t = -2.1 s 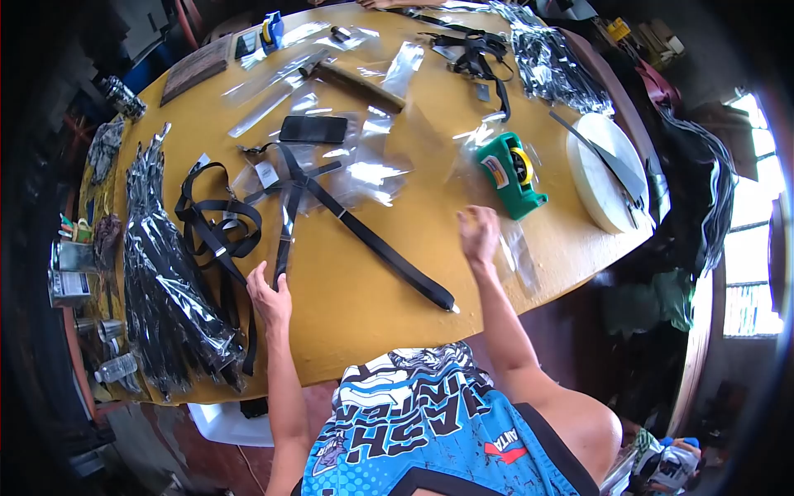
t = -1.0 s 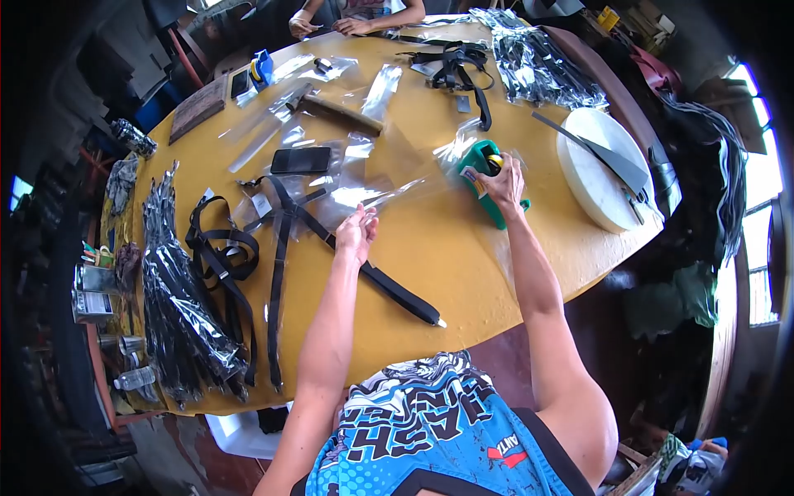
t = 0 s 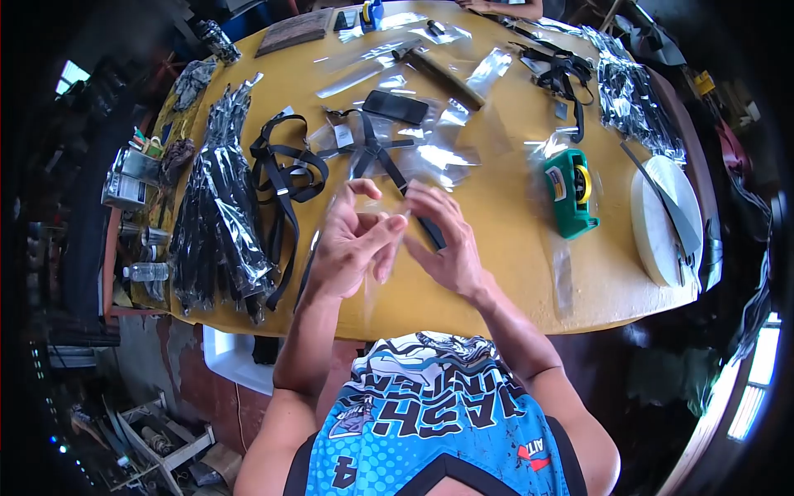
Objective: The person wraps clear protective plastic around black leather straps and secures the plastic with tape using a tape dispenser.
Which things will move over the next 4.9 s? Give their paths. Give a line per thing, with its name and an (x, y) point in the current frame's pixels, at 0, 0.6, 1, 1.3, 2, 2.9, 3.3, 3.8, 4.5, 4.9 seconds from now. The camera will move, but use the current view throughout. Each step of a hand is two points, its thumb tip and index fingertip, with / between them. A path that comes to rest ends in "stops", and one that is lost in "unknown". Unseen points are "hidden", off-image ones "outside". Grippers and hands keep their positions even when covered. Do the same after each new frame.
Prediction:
long clear plastic sleeve: (376, 242) (368, 257) (471, 278) (456, 308) (476, 336) (467, 333) (460, 337) (462, 333) (485, 333) (496, 336)
left hand: (395, 219)/(379, 203) (303, 223)/(306, 220) (319, 207)/(331, 201) (395, 242)/(398, 233) (449, 281)/(448, 274) (438, 286)/(436, 283) (456, 293)/(451, 288) (459, 289)/(457, 283) (470, 294)/(462, 285) (470, 287)/(468, 285)
right hand: (403, 249)/(416, 193) (420, 270)/(409, 256) (537, 324)/(530, 318) (548, 359)/(555, 339) (460, 280)/(458, 277) (465, 298)/(476, 290) (485, 278)/(483, 268) (462, 267)/(471, 245) (463, 279)/(470, 259) (474, 288)/(483, 283)

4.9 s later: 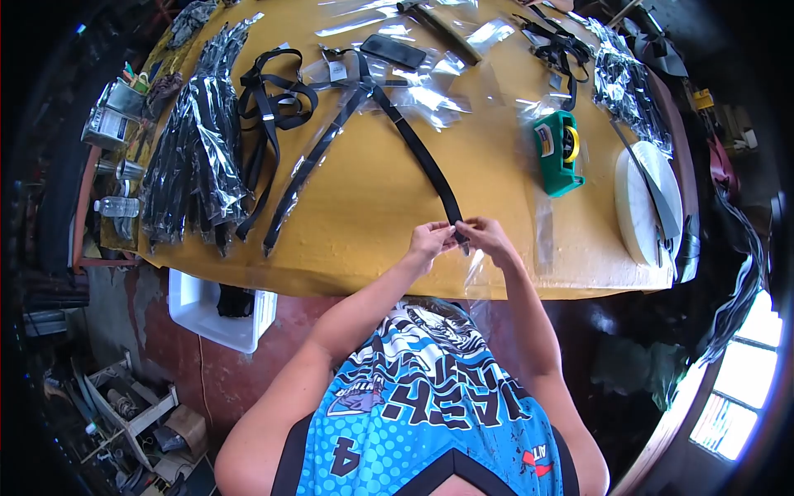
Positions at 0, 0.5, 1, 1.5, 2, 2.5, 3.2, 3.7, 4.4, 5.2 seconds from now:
black Y-shaped leather strap: (367, 84) (367, 82) (371, 90) (369, 91) (373, 97) (384, 107) (391, 115) (385, 117) (386, 120) (397, 128)
long clear plastic sleeve: (475, 283) (475, 271) (475, 263) (476, 256) (476, 251) (478, 263) (466, 235) (459, 223) (452, 222) (445, 210)
left hand: (452, 225)/(450, 225) (445, 194)/(441, 196) (452, 207)/(450, 207) (461, 216)/(458, 216) (453, 200)/(447, 199) (451, 190)/(442, 188) (428, 155)/(423, 154) (412, 143)/(405, 143) (400, 131)/(398, 133) (395, 118)/(382, 118)
right hand: (458, 225)/(465, 224) (467, 233)/(466, 239) (464, 217)/(461, 224) (456, 188)/(460, 198) (431, 174)/(438, 177) (410, 136)/(417, 139) (417, 144)/(425, 148) (416, 146)/(426, 154) (412, 143)/(415, 154) (409, 131)/(407, 142)

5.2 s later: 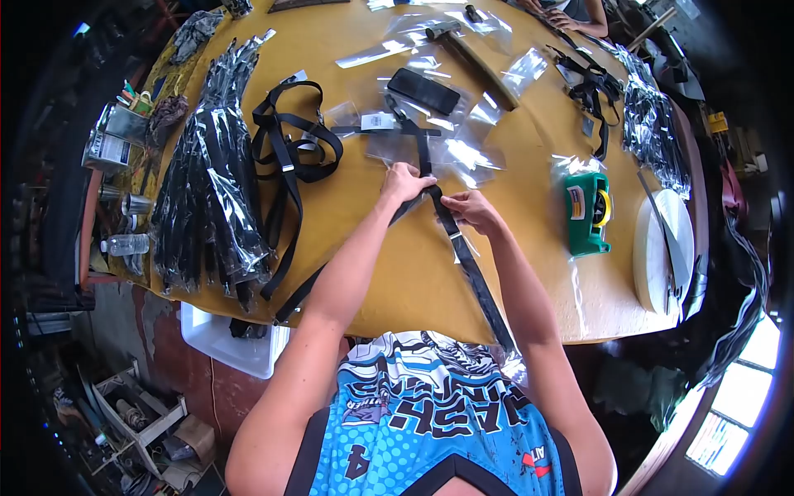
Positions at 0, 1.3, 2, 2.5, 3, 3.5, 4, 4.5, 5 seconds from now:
black Y-shaped leather strap: (427, 181) (413, 179) (406, 181) (413, 184) (411, 186) (416, 186) (413, 188) stops
long clear plastic sleeve: (475, 279) (468, 275) (477, 273) (468, 260) (466, 261) (467, 263) stops
left hand: (429, 178)/(413, 173) (423, 193)/(419, 175) (416, 195)/(411, 180) (420, 197)/(419, 181) (411, 177)/(410, 183) (404, 201)/(400, 198) (408, 210)/(410, 206) stops
right hand: (444, 197)/(440, 206) (443, 240)/(444, 238) (550, 358)/(553, 360) (437, 199)/(441, 191) (422, 187)/(421, 192) (424, 190)/(423, 191) (423, 186)/(421, 188) (423, 197)/(424, 198) (420, 194)/(420, 197)

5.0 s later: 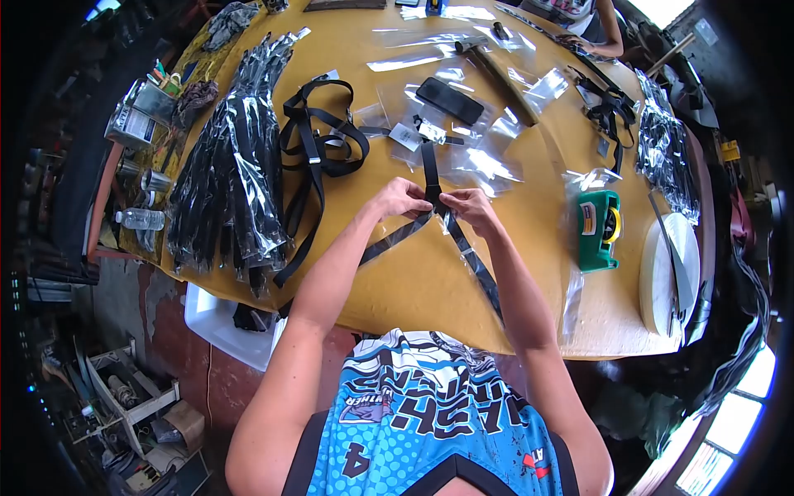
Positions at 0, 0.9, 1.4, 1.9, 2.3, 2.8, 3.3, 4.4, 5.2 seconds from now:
long clear plastic sleeve: (479, 273) (483, 280) (476, 281) (478, 282) (476, 282) (474, 278) (484, 293) stops
piece of clear tape: hidden hidden hidden hidden hidden hidden hidden (606, 276) (507, 231)
right hand: (440, 197)/(440, 200) (441, 201)/(441, 208) (440, 205)/(439, 211) (441, 206)/(439, 211) (437, 209)/(436, 213) (435, 207)/(434, 211) (583, 229)/(585, 231) (616, 269)/(611, 271) (504, 238)/(509, 217)

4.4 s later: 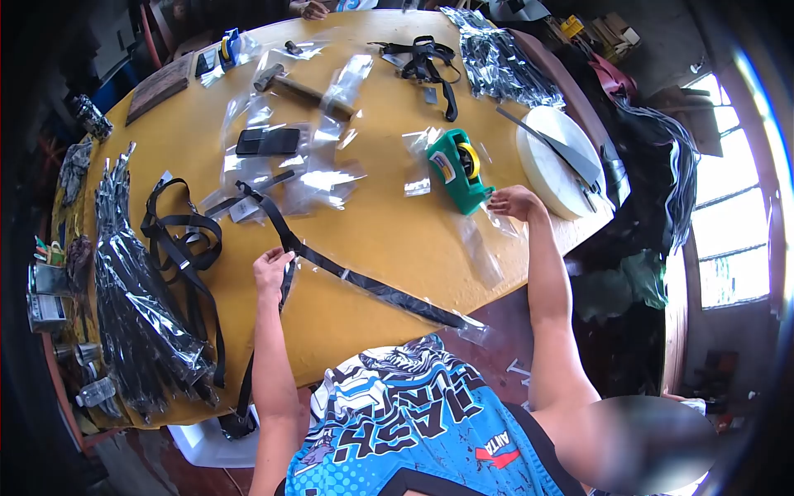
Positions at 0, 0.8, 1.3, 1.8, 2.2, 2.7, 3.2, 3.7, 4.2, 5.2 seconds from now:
black Y-shaped leather strap: (290, 242) (294, 244) (291, 243) (291, 245) (293, 244) (291, 243) (292, 240) (303, 261) stops
black smartphone: (268, 141) (268, 141) (268, 141) (268, 141) (268, 141) (268, 141) (268, 141) (268, 141) (268, 141) (288, 102)
small clear plastic bag: hidden hidden hidden hidden hidden (281, 235) (280, 246) (246, 231) (244, 211) (252, 155)
piece of clear tape: (489, 205) (361, 229) (288, 249) (293, 257) (297, 260) hidden hidden hidden hidden hidden
left hand: (292, 253)/(283, 249) (293, 254)/(283, 249) (295, 255)/(282, 249) (296, 257)/(283, 251) (293, 257)/(284, 249) (285, 253)/(282, 245) (287, 255)/(287, 252) (259, 229)/(240, 229) (251, 203)/(242, 203) (249, 149)/(239, 143)
right hand: (494, 192)/(491, 198) (361, 236)/(357, 215) (289, 248)/(278, 231) (292, 247)/(285, 230) (296, 248)/(296, 225) (292, 249)/(289, 235) (297, 256)/(296, 251) (304, 271)/(305, 257) (299, 232)/(302, 227) (284, 127)/(301, 104)

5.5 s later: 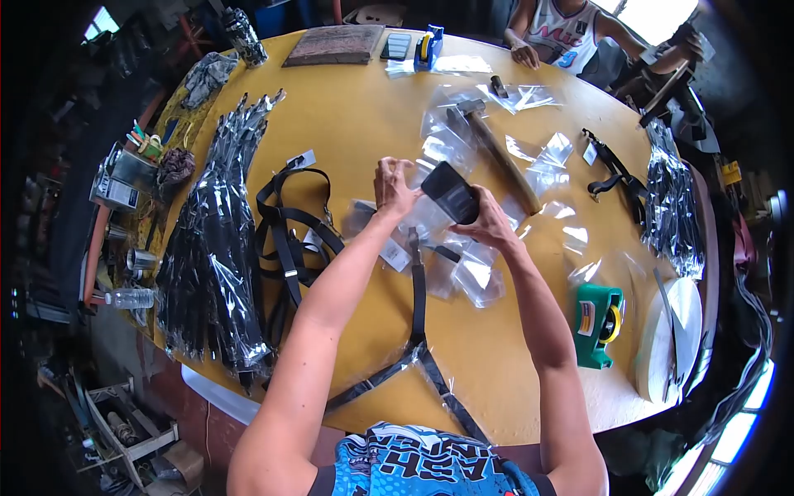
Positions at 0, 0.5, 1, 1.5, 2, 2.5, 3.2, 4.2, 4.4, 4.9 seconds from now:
black Y-shaped leather strap: (418, 342) (418, 342) (419, 344) (423, 344) (432, 383) (439, 427) (372, 447) (402, 301) (400, 303) (396, 298)
long clear plastic sleeve: (452, 402) (452, 402) (452, 402) (458, 406) (460, 445) (405, 459) (471, 459) (474, 354) (473, 356) (459, 350)
black smartphone: (450, 193) (436, 206) (443, 214) stops
left hand: (420, 187)/(409, 164) (382, 194)/(380, 185) (413, 355)/(401, 341) (421, 361)/(419, 346) (426, 397)/(420, 387) (429, 437)/(432, 419) outside (338, 408)/(346, 404) (325, 396)/(325, 389) (391, 311)/(377, 297)
right hand: (453, 229)/(472, 186) (454, 229)/(467, 185) (444, 371)/(453, 362) (432, 354)/(430, 349) (430, 400)/(426, 387) (454, 442)/(472, 420) outside/(497, 475) (495, 391)/(496, 382) (496, 391)/(500, 379) (480, 385)/(491, 373)

